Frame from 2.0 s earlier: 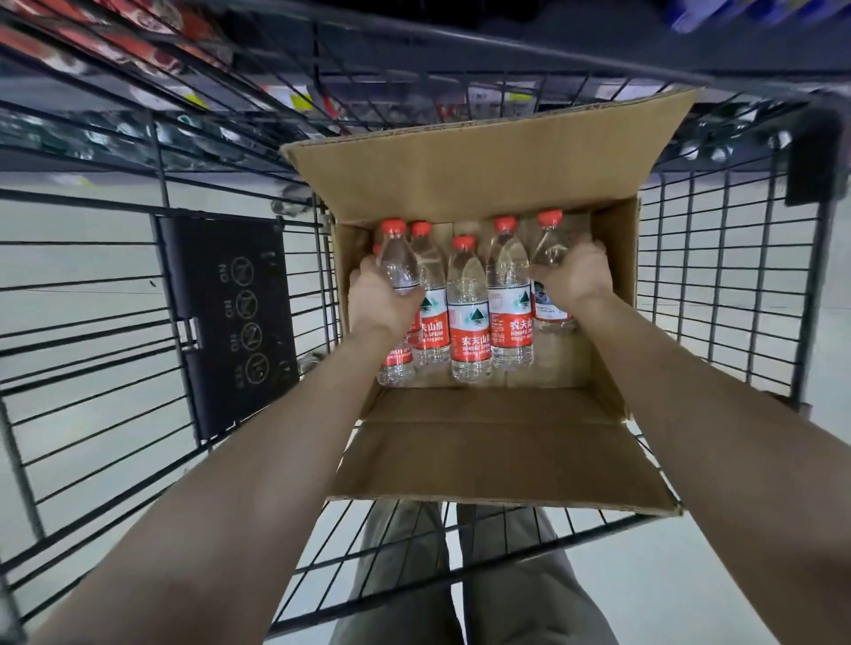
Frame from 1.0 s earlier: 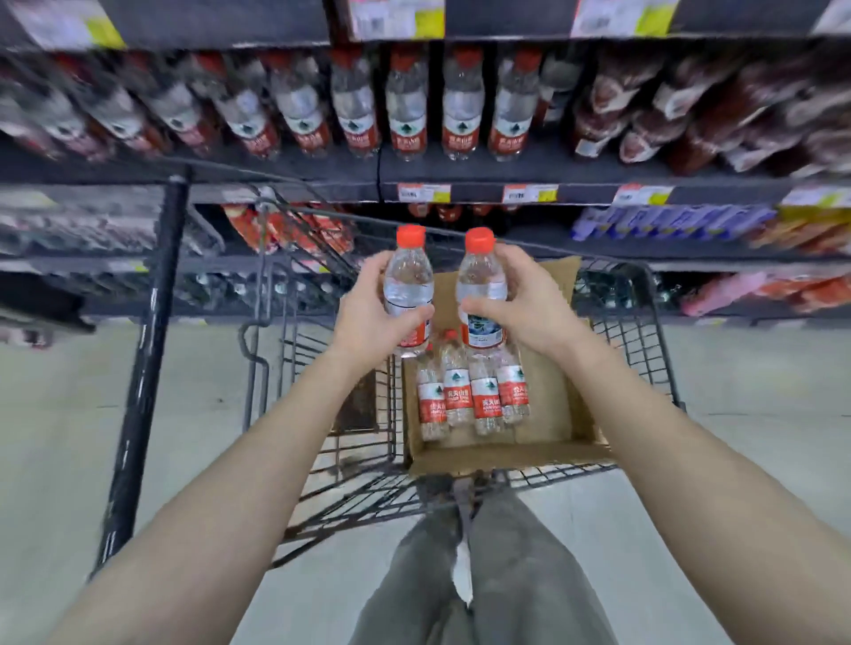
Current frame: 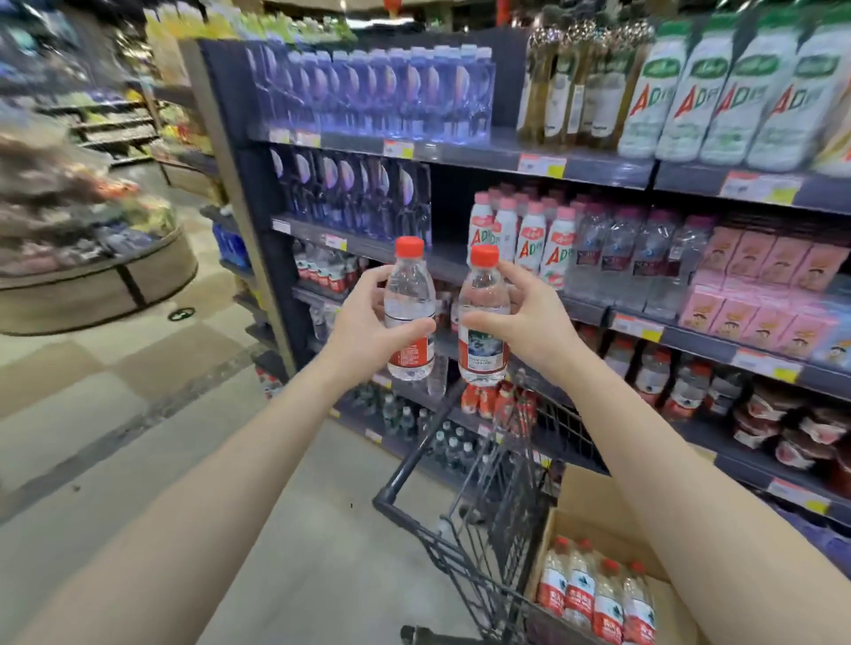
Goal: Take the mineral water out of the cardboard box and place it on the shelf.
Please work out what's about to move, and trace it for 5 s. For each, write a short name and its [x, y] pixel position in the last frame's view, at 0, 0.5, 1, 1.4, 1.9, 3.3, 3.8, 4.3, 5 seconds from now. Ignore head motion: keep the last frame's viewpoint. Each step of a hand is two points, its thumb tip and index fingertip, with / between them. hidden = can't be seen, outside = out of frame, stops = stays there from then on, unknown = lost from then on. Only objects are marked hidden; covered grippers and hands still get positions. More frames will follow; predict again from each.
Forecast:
small red-capped water bottle: [410, 310] [196, 260] [186, 225] [248, 215] [284, 240] [340, 296] [340, 298] [341, 297] [356, 291]
small red-capped water bottle: [483, 315] [268, 250] [231, 216] [280, 213] [297, 234] [385, 290] [386, 288] stops
left hand: [433, 326]/[405, 271] [216, 272]/[192, 230] [198, 232]/[183, 202] [255, 223]/[250, 198] [286, 249]/[290, 227] [342, 303]/[342, 280] [342, 306]/[342, 282] [344, 303]/[344, 281] [358, 297]/[358, 274]
right hand: [458, 316]/[474, 255] [250, 249]/[269, 210] [219, 215]/[244, 189] [272, 215]/[296, 194] [293, 236]/[319, 221] [378, 288]/[397, 273] [381, 288]/[402, 278] [392, 286]/[407, 275] [390, 297]/[395, 289]

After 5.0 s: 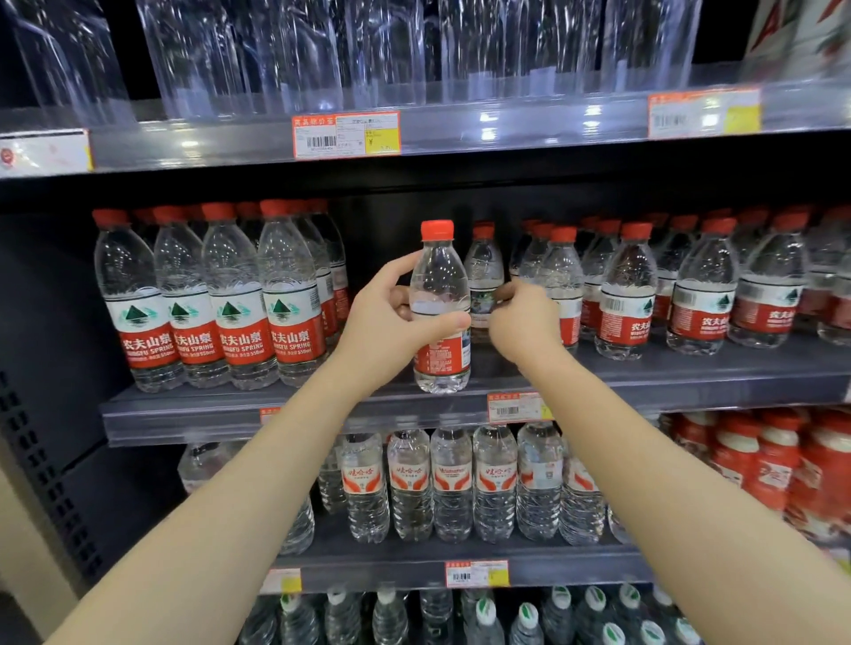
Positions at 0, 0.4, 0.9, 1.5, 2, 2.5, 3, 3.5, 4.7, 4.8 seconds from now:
small red-capped water bottle: [440, 307] [492, 303] [499, 303] [501, 297] stops
left hand: [466, 319]/[429, 252] [522, 314]/[471, 273] [505, 319]/[477, 269] [501, 313]/[476, 272] [471, 304]/[454, 273] [480, 318]/[453, 289] [480, 326]/[461, 294] [486, 326]/[468, 288] [481, 347]/[458, 304] [470, 350]/[451, 310]
right hand: [502, 314]/[495, 297] [514, 325]/[507, 303] [496, 328]/[511, 299] [500, 321]/[512, 310] [508, 326]/[530, 322] [509, 323]/[527, 317] [511, 322]/[526, 315] [509, 323]/[523, 318] [533, 335]/[524, 341] [534, 338]/[523, 333]

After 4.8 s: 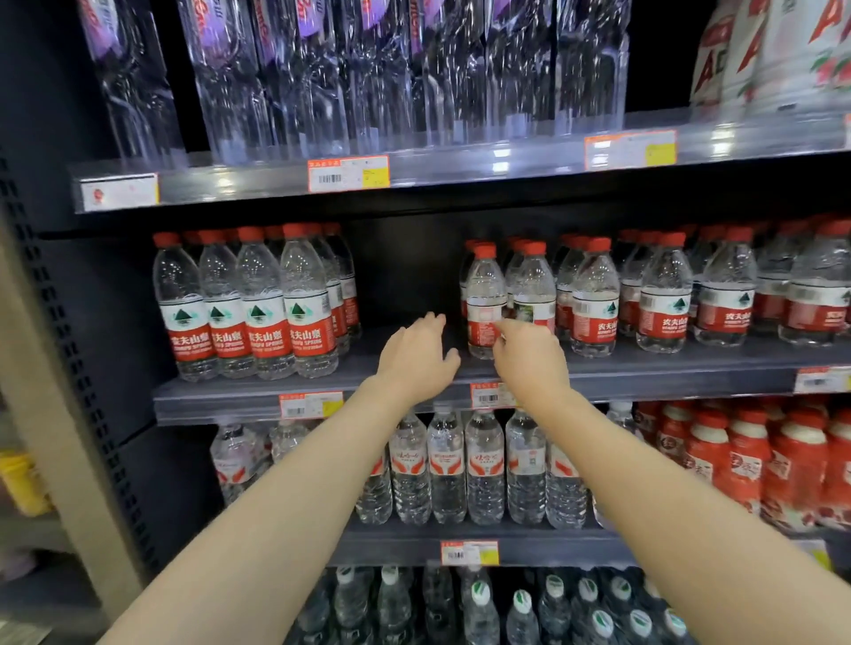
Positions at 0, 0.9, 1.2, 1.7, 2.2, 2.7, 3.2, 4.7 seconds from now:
left hand: [452, 348]/[438, 316] [596, 161]/[558, 169] outside unknown
right hand: [507, 338]/[499, 334] [687, 156]/[662, 164] outside unknown

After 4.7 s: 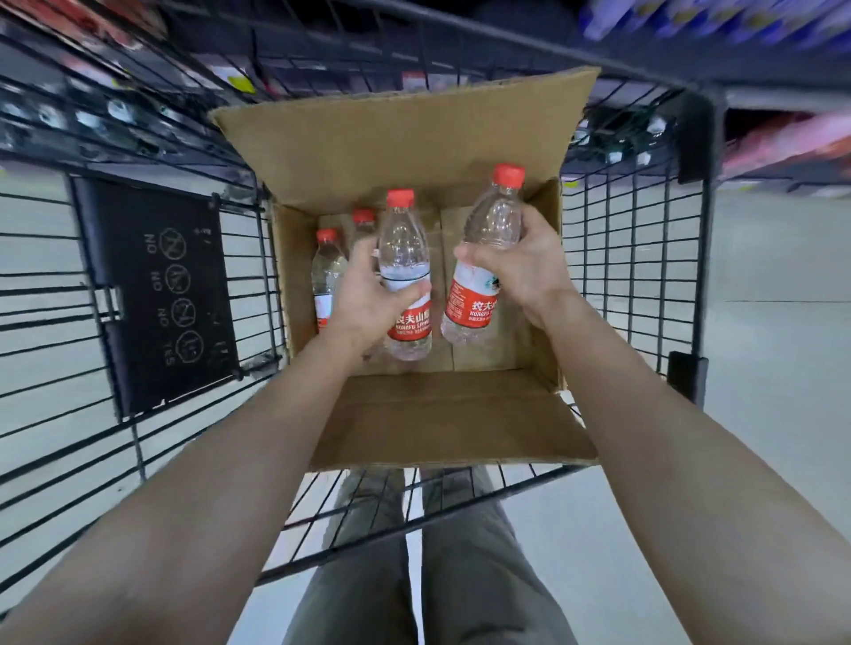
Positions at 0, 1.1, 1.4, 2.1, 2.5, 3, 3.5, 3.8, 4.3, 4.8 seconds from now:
tall red-capped water bottle: [406, 275] hidden hidden hidden hidden hidden hidden hidden outside hidden

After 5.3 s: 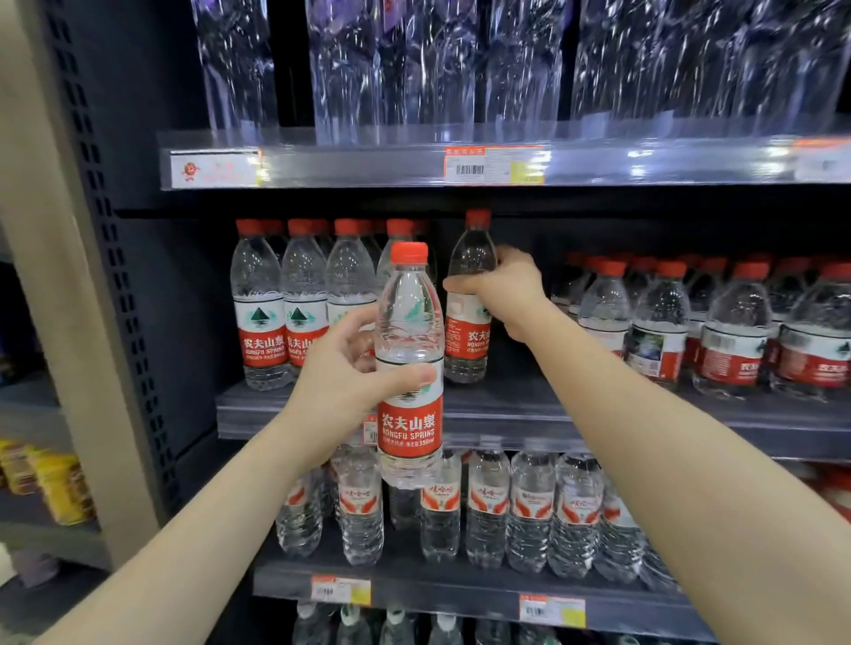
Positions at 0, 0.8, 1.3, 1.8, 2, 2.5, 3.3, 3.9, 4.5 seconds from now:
tall red-capped water bottle: [410, 366] [417, 369] [424, 370] [429, 374] [443, 357] [472, 313] [467, 304] [460, 299] [465, 296]
tall red-capped water bottle: [471, 297] [464, 290] [463, 288] [463, 280] [463, 280] hidden hidden hidden hidden
left hand: [428, 375]/[405, 312] [434, 383]/[410, 322] [440, 386]/[419, 324] [449, 387]/[426, 326] [468, 363]/[441, 307] [473, 308]/[441, 273] [432, 351]/[413, 321] [442, 370]/[420, 337] [474, 361]/[454, 322]
right hand: [442, 287]/[468, 268] [446, 313]/[471, 270] [445, 307]/[474, 267] [469, 314]/[482, 306] [466, 342]/[440, 320] [459, 335]/[461, 278] [448, 321]/[471, 273] [441, 313]/[473, 274] [507, 335]/[498, 315]

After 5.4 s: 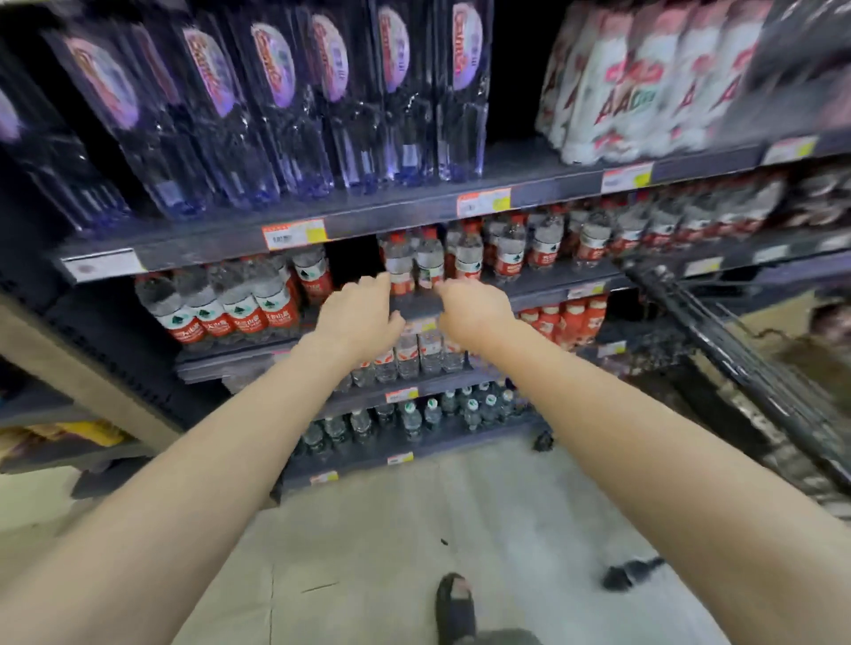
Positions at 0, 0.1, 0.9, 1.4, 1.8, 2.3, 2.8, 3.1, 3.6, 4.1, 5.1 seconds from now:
tall red-capped water bottle: hidden hidden [733, 438] [733, 438] [733, 438] [733, 438] [733, 438] [728, 435] [731, 443] [767, 402] outside
tall red-capped water bottle: hidden hidden [745, 423] [745, 423] [745, 423] [745, 423] [745, 423] [746, 421] [762, 408] [812, 370] outside
left hand: [399, 309]/[384, 279] [447, 310]/[434, 270] outside outside outside/[819, 328] [797, 391]/[764, 395] [757, 423]/[718, 415] [745, 424]/[704, 412] [745, 424]/[707, 417] [788, 384]/[742, 373] outside
right hand: [454, 308]/[443, 299] [503, 306]/[489, 292] outside outside outside [798, 376]/[796, 384] [729, 404]/[731, 406] [727, 412]/[726, 409] [744, 399]/[733, 394] [794, 370]/[782, 355] outside

